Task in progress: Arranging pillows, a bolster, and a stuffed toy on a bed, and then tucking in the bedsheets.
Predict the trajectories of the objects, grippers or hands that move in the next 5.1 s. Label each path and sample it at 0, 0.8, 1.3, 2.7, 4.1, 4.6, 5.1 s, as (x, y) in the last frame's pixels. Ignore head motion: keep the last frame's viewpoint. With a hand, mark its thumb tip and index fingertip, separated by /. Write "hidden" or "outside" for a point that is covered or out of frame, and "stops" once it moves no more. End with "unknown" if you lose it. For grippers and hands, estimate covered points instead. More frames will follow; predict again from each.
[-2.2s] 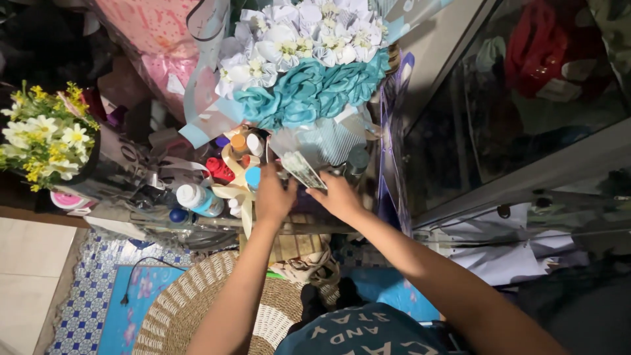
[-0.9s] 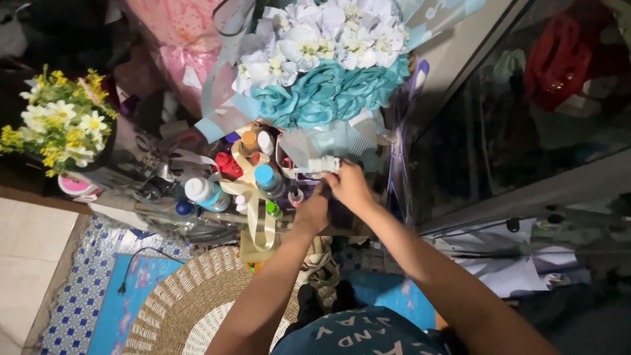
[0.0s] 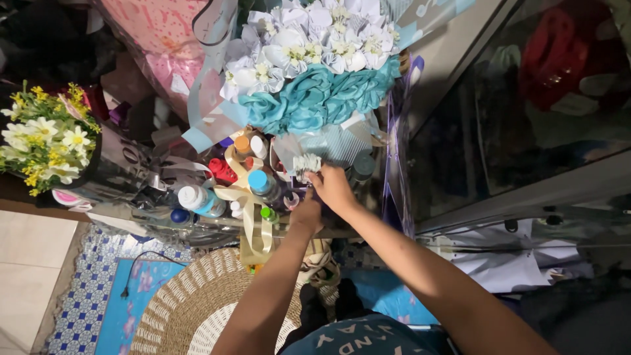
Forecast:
clear packet with white contents: (307, 165) (297, 179) (267, 171) stops
small green-capped bottle: (268, 214) (268, 214) (268, 214) (277, 213) (293, 204) stops
small pink bottle: (291, 200) (291, 200) (291, 200) (316, 204) hidden hidden hidden
left hand: (319, 224)/(317, 204) (317, 232)/(310, 227) (313, 233)/(310, 229) (286, 217)/(272, 209) (316, 216)/(314, 203) (315, 217)/(312, 204) (313, 217)/(313, 208)
right hand: (307, 174)/(312, 171) (299, 187)/(311, 181) (289, 177)/(291, 175) (318, 201)/(316, 191) (319, 208)/(322, 201) (314, 212)/(317, 208) (314, 210)/(319, 205)

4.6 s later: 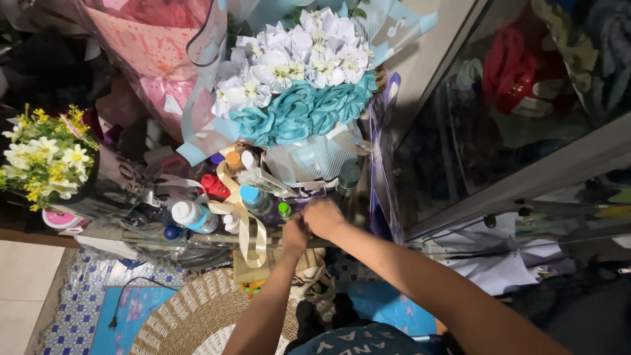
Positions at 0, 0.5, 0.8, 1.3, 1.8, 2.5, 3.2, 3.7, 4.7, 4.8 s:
small green-capped bottle: (285, 210) (285, 211) (284, 211) (284, 212) (278, 213) (258, 218) stops
small pink bottle: hidden hidden hidden (298, 213) (294, 211) (273, 215) stops
bottle with dark round cap: (349, 176) (349, 176) (349, 176) (349, 176) (349, 176) (349, 176) (341, 172) (290, 211) hidden hidden
cream satin ribbon bow: (237, 207) (237, 207) (237, 207) (237, 207) (237, 207) (237, 207) (237, 207) (237, 207) (211, 184) (207, 175)
left hand: (310, 226)/(306, 214) (308, 227)/(307, 218) (312, 236)/(296, 216) (295, 232)/(272, 213) (289, 214)/(277, 206) (284, 233)/(255, 229) (278, 236)/(263, 245) (261, 238)/(224, 240) (217, 206)/(219, 215) (209, 195)/(211, 196)
right hand: (308, 220)/(311, 216) (309, 219)/(313, 214) (313, 220)/(314, 217) (300, 203)/(298, 195) (293, 213)/(295, 201) (307, 213)/(308, 210) (341, 191)/(343, 158) (293, 227)/(286, 197) (273, 219)/(273, 181) (260, 211)/(262, 174)

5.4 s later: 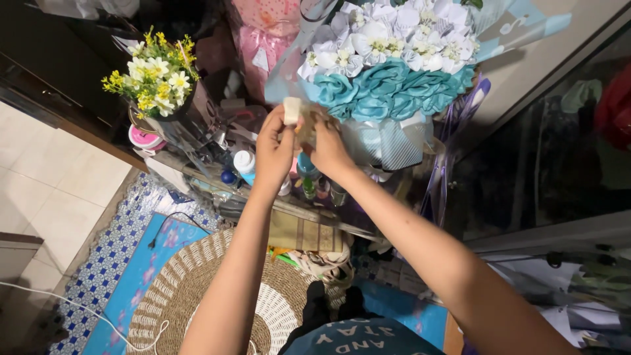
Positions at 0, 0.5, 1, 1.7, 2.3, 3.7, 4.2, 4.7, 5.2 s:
cream satin ribbon bow: (296, 115) (280, 129) (325, 139) (400, 169) (392, 153) (378, 180) (361, 203) (347, 183) (352, 181)
left hand: (293, 123)/(295, 110) (263, 138)/(276, 134) (304, 129)/(322, 149) (391, 181)/(392, 162) (371, 151)/(373, 155) (366, 193)/(372, 176) (364, 181)/(358, 182) (361, 137)/(378, 152) (245, 105)/(262, 114)
right hand: (304, 145)/(311, 112) (297, 128)/(292, 119) (338, 144)/(326, 144) (390, 181)/(391, 137) (440, 187)/(450, 134) (397, 190)/(385, 171) (369, 210)/(384, 113) (330, 199)/(325, 182) (361, 181)/(346, 185)

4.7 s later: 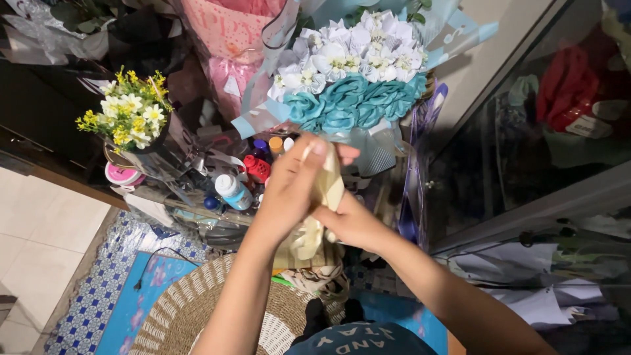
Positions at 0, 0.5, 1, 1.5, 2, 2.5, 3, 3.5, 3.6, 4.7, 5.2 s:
cream satin ribbon bow: (321, 192) (326, 190) (351, 171) (345, 190) (312, 168) (293, 176) (303, 182) (363, 196) (364, 195) (352, 203) (339, 199)
left hand: (325, 147)/(343, 159) (214, 130)/(231, 137) (320, 196)/(328, 199) (360, 217)/(337, 165) (295, 166)/(314, 141) (269, 167)/(292, 166) (285, 188)/(307, 169) (367, 224)/(372, 220) (369, 226)/(368, 220) (347, 246)/(342, 236) (357, 230)/(350, 220)
right hand: (308, 211)/(302, 195) (335, 190)/(322, 195) (390, 119)/(376, 133) (346, 171)/(333, 157) (347, 161)/(334, 148) (318, 183)/(315, 141) (318, 198)/(310, 184) (384, 193)/(378, 194) (384, 191)/(376, 193) (362, 201)/(352, 189) (345, 188)/(344, 187)

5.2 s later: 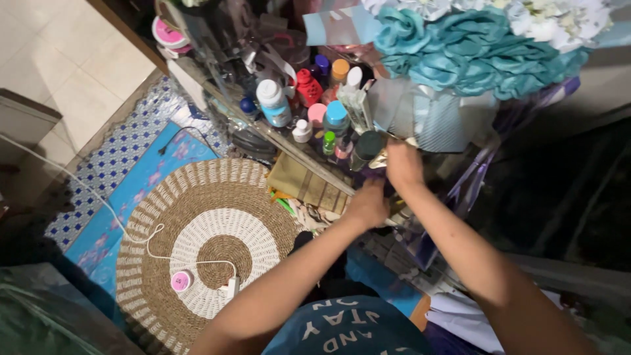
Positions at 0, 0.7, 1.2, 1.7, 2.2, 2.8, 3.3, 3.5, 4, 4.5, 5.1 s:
cream satin ribbon bow: (382, 158) (386, 160) (387, 160) (398, 145) (392, 142) (394, 142) (384, 156) (386, 157) (389, 153) (357, 170) hidden
left hand: (386, 199)/(383, 185) (391, 204)/(381, 188) (402, 182)/(398, 158) (400, 159)/(395, 155) (403, 156)/(402, 145) (396, 139)/(395, 149) (432, 176)/(435, 163) (453, 179)/(464, 171) (315, 110)/(327, 99) (155, 196)/(179, 167) outside
right hand: (394, 150)/(393, 147) (394, 152)/(393, 140) (406, 159)/(402, 143) (405, 188)/(404, 151) (388, 163)/(392, 157) (393, 179)/(399, 155) (388, 168)/(392, 156) (390, 156)/(393, 152) (406, 126)/(400, 135) (244, 126)/(235, 129) outside

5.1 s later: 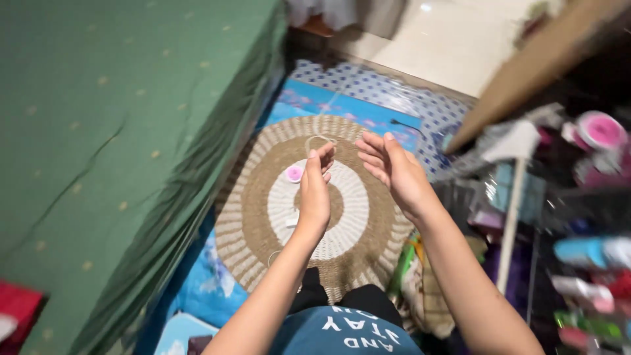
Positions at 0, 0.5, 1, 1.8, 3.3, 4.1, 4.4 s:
green patterned bedsheet: (113, 148) (113, 148) (113, 148) (154, 190) (138, 185) (152, 188) (158, 188)
left hand: (310, 154)/(331, 145) (150, 207)/(177, 188) (124, 220)/(143, 206) (173, 204)/(176, 198) (170, 211)/(169, 211) (190, 205)/(191, 209) (198, 211)/(190, 209)
right hand: (390, 135)/(365, 136) (200, 144)/(194, 160) (150, 161)/(148, 174) (185, 191)/(188, 183) (184, 182)/(172, 190) (204, 208)/(197, 195) (197, 209)/(198, 195)

